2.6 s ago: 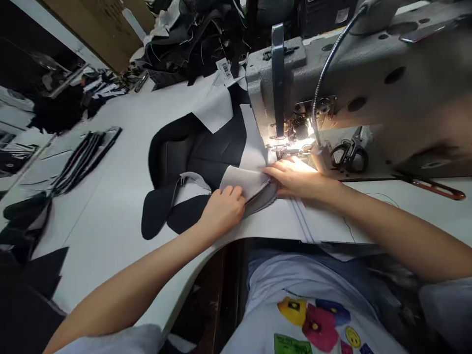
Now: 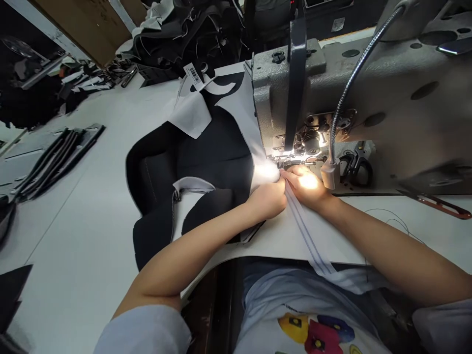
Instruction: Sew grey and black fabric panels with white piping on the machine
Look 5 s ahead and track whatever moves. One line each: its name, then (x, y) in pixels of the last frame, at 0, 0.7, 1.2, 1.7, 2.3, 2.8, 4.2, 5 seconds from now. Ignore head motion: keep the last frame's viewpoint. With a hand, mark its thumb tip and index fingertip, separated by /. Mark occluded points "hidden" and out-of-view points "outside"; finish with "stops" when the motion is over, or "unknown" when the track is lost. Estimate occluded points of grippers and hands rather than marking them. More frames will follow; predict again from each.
black and grey sewn fabric cover: (206, 167) (206, 165) (207, 160) (194, 175) (192, 166) (191, 161) (178, 187) (174, 184)
white piping strip: (305, 226) (302, 225) (300, 220) (301, 220) (313, 220) (316, 218) (317, 242) (321, 219)
black-handled scissors: (357, 167) (357, 167) (357, 167) (357, 167) (357, 167) (357, 167) (326, 209) (316, 216)
left hand: (278, 193)/(282, 178) (274, 206)/(280, 182) (254, 210)/(263, 203) (273, 209)/(275, 199) (268, 190)/(270, 184) (266, 180)/(270, 172) (273, 220)/(278, 214) (277, 193)/(277, 193)
right hand: (284, 178)/(279, 174) (284, 179)/(281, 180) (287, 177)/(282, 177) (286, 181)/(283, 184) (286, 179)/(279, 177) (286, 178)/(279, 174) (337, 220)/(324, 196) (310, 215)/(306, 198)

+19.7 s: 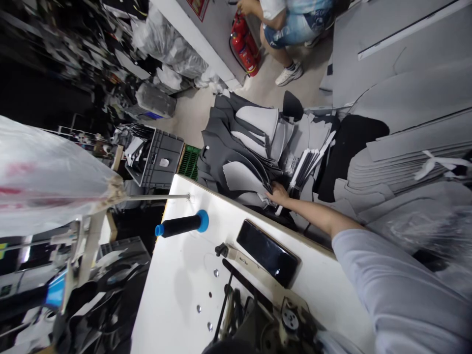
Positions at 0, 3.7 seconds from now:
right hand: (264, 192)/(268, 187) outside

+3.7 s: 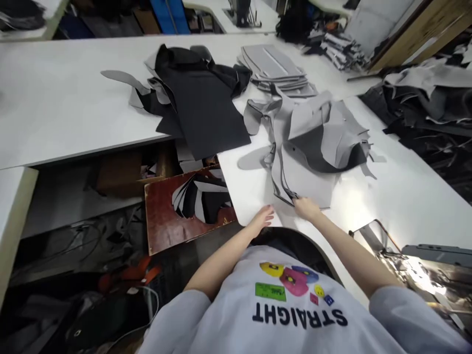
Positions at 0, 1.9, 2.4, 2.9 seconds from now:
stack of grey fabric panels: (310, 143) (317, 148) stops
right hand: (288, 210)/(292, 206) (300, 200)/(295, 187) (301, 194)/(296, 187) (300, 194)/(295, 186)

